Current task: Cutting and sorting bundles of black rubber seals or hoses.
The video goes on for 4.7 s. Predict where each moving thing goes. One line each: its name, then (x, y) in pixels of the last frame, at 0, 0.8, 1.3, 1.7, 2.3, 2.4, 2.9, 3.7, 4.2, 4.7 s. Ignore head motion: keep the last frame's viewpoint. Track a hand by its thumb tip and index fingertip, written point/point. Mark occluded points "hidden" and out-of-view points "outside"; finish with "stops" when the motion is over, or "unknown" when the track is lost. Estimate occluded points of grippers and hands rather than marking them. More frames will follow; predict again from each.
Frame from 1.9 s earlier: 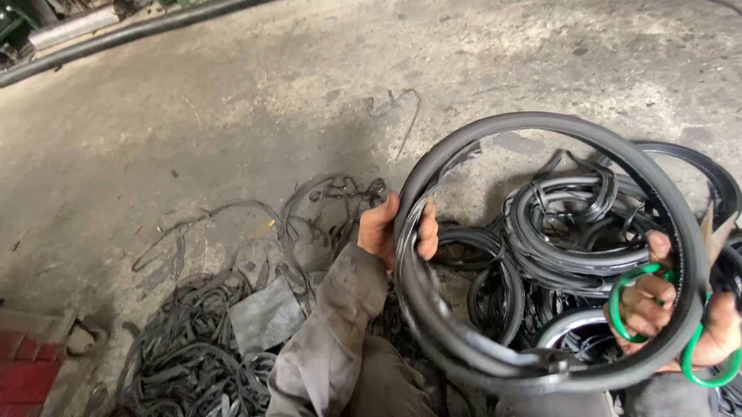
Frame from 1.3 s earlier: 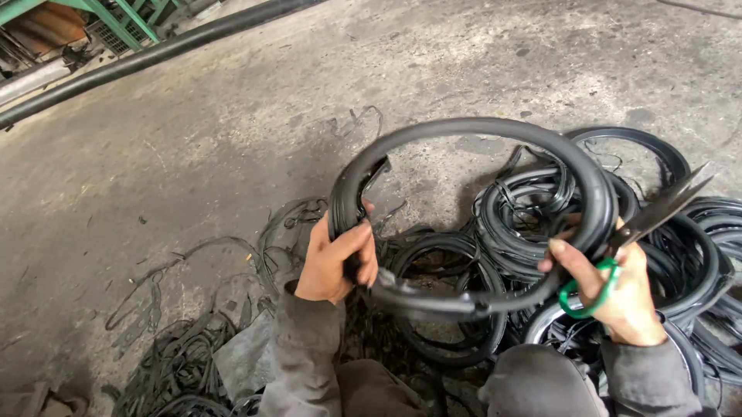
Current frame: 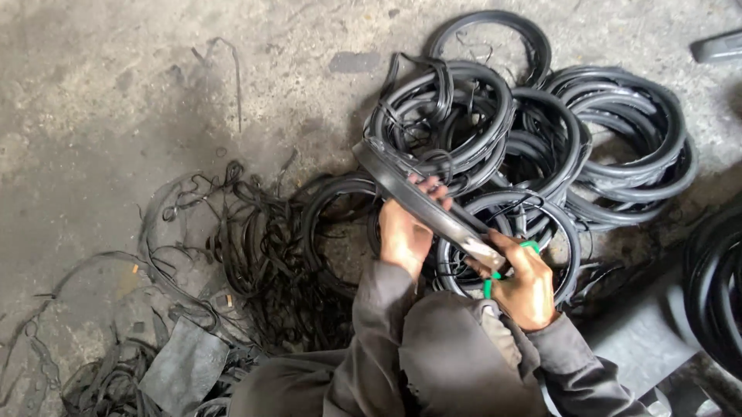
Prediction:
black rubber ring seal: (431, 206) (413, 200) (414, 194) (419, 200) (420, 197) (420, 197) (421, 194) (425, 197) (430, 204) (430, 203)
green-handled scissors: (501, 269) (531, 288) (503, 264) (495, 270) (493, 269) (494, 268) (491, 262) (498, 267) (507, 274) (504, 273)
left hand: (403, 180)/(410, 175) (350, 184)/(391, 184) (364, 191)/(411, 191) (369, 194)/(415, 193) (376, 191)/(421, 192) (377, 191)/(421, 192) (387, 195)/(431, 195) (382, 190)/(431, 190) (377, 188)/(426, 187) (384, 193)/(431, 192)
right hand: (475, 265)/(494, 234) (525, 311)/(532, 279) (507, 284)/(504, 242) (496, 285)/(492, 245) (493, 293)/(493, 248) (494, 291)/(493, 247) (493, 282)/(492, 241) (503, 290)/(493, 255) (515, 293)/(507, 250) (508, 295)/(505, 251)

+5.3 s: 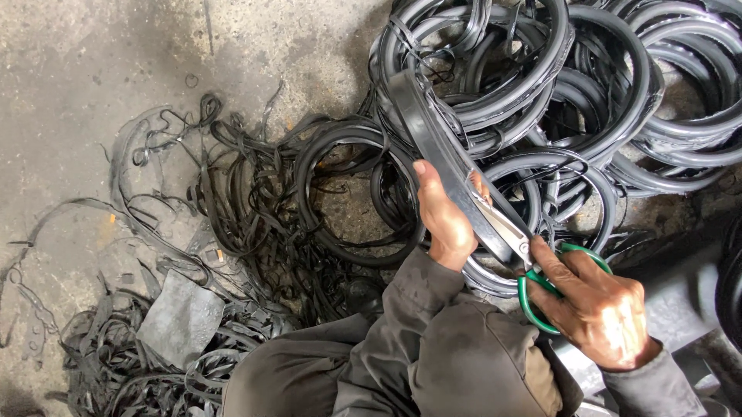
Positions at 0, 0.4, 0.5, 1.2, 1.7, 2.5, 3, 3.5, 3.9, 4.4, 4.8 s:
black rubber ring seal: (453, 171) (455, 164) (455, 163) (459, 191) (465, 195) (466, 192) (467, 189) (466, 181) (471, 189) (478, 215) (482, 208)
green-handled scissors: (530, 262) (527, 252) (527, 252) (539, 276) (547, 282) (541, 278) (537, 269) (535, 258) (541, 258) (564, 312) (559, 304)
left hand: (412, 166)/(463, 166) (424, 167)/(473, 169) (425, 167)/(473, 168) (391, 160)/(449, 155) (398, 151)/(453, 159) (406, 155)/(456, 159) (414, 158)/(465, 164) (427, 164)/(472, 164) (421, 156)/(468, 155) (408, 160)/(466, 170) (404, 161)/(461, 166)
right hand: (531, 288)/(536, 239) (533, 283)/(530, 245) (536, 285)/(522, 267) (543, 302)/(546, 251) (549, 306)/(554, 258) (542, 308)/(551, 259) (536, 300)/(542, 251) (548, 288)/(528, 273) (538, 281)/(547, 233) (574, 334)/(571, 285) (558, 330)/(567, 278)

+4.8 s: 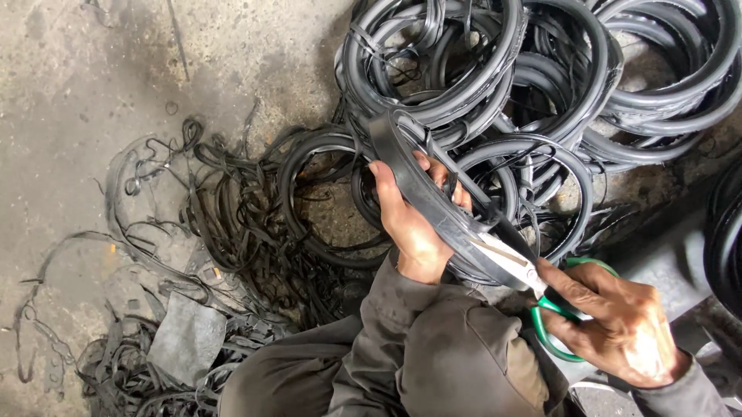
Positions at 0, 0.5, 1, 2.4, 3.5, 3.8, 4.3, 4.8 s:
black rubber ring seal: (449, 203) (444, 195) (441, 191) (452, 205) (439, 182) (442, 176) (441, 170) (442, 163)
green-handled scissors: (539, 288) (530, 277) (523, 267) (532, 275) (524, 267) (521, 261) (513, 251) (508, 240)
left hand: (368, 166)/(424, 164) (373, 163)/(428, 162) (385, 163)/(434, 166) (368, 143)/(425, 148) (373, 160)/(426, 158) (383, 160)/(436, 161) (399, 161)/(444, 161) (414, 165)/(459, 168)
right hand: (542, 315)/(543, 263) (532, 304)/(536, 251) (522, 293)/(526, 242) (535, 298)/(533, 246) (522, 293)/(526, 242) (519, 287)/(523, 235) (515, 277)/(519, 227) (508, 265)/(514, 214)

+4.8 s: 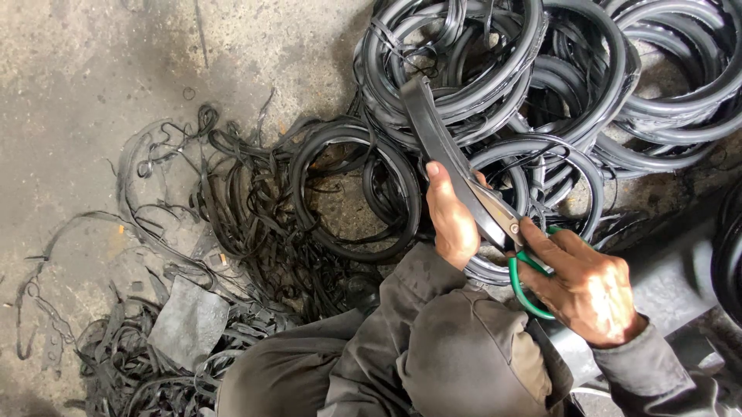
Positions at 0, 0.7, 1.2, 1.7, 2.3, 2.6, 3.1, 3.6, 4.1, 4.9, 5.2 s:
black rubber ring seal: (454, 166) (468, 194) (467, 194) (464, 187) (462, 179) (465, 183) (462, 202) (466, 196) (461, 189) (458, 179) (456, 176)
green-handled scissors: (518, 244) (542, 278) (539, 281) (526, 268) (517, 248) (528, 248) (540, 277) (534, 277) (526, 270) (520, 254) (516, 247)
left hand: (427, 166)/(471, 172) (400, 153)/(458, 159) (400, 158)/(457, 162) (409, 162)/(456, 163) (425, 166)/(471, 170) (420, 160)/(471, 160) (386, 154)/(448, 162) (398, 156)/(452, 165) (408, 160)/(448, 161) (422, 162)/(468, 174) (424, 162)/(473, 179)
right hand: (516, 270)/(525, 219) (543, 302)/(546, 252) (537, 306)/(543, 253) (522, 294)/(533, 242) (513, 275)/(523, 226) (525, 273)/(537, 225) (541, 295)/(543, 248) (531, 300)/(537, 247) (524, 294)/(532, 242) (517, 279)/(524, 230) (513, 273)/(522, 223)

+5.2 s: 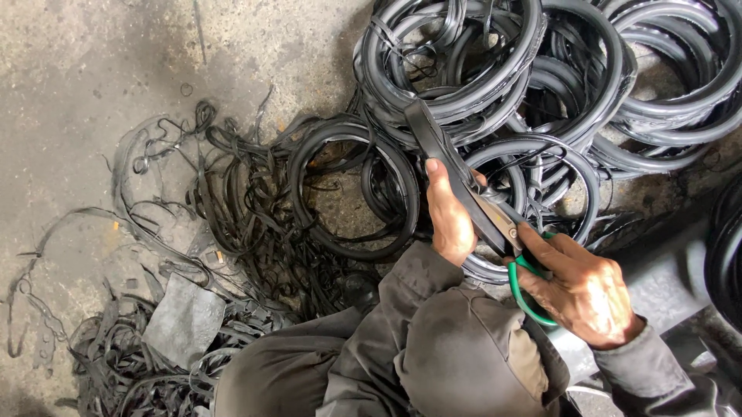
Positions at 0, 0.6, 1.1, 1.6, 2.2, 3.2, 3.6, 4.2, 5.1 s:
black rubber ring seal: (458, 177) (464, 190) (466, 203) (469, 201) (463, 190) (468, 180) (459, 204) (446, 193) (447, 191)
green-handled scissors: (517, 249) (535, 259) (539, 276) (533, 271) (531, 260) (530, 244) (520, 261) (535, 273) (527, 267)
left hand: (426, 163)/(475, 181) (393, 154)/(445, 151) (389, 159)/(454, 172) (399, 163)/(461, 177) (413, 161)/(459, 168) (441, 164)/(483, 177) (377, 152)/(438, 152) (371, 159)/(433, 156) (385, 163)/(445, 164)
right hand: (514, 275)/(523, 224) (533, 282)/(538, 232) (546, 297)/(542, 246) (531, 296)/(538, 241) (530, 285)/(536, 231) (528, 271)/(535, 223) (526, 287)/(522, 237) (547, 296)/(538, 245) (526, 293)/(532, 238)

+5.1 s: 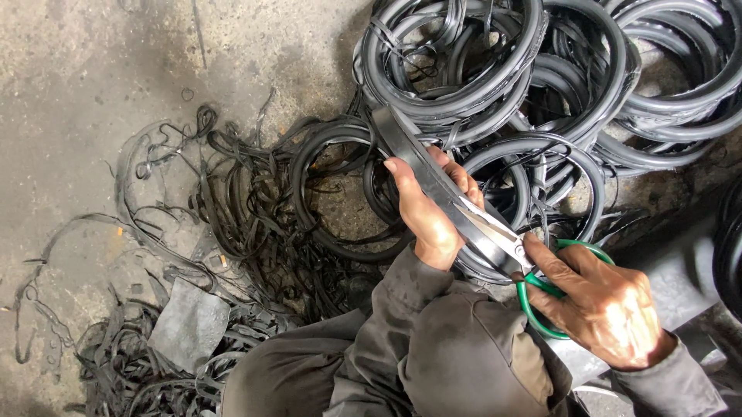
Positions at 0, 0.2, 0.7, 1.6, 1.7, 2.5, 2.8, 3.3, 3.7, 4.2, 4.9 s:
black rubber ring seal: (444, 191) (444, 188) (447, 177) (456, 169) (460, 170) (467, 208) (460, 200) (456, 192) (452, 183) (448, 173) (458, 164)
green-handled scissors: (526, 268) (526, 264) (521, 249) (516, 219) (518, 218) (545, 273) (552, 283) (536, 273) (525, 263) (514, 247) (512, 209)
left hand: (382, 164)/(442, 163) (386, 164)/(445, 164) (414, 166)/(465, 165) (451, 176)/(493, 179) (460, 178)/(499, 185) (388, 151)/(461, 149) (372, 162)/(450, 141) (386, 165)/(458, 150) (398, 164)/(464, 155) (414, 166)/(471, 160) (453, 167)/(500, 165)
right hand: (526, 293)/(531, 238) (524, 290)/(531, 236) (520, 275)/(526, 222) (534, 267)/(517, 245) (533, 258)/(520, 244) (550, 298)/(548, 243) (555, 305)/(554, 249) (531, 298)/(537, 243) (520, 287)/(528, 233) (512, 272)/(518, 220) (509, 234)/(509, 216)

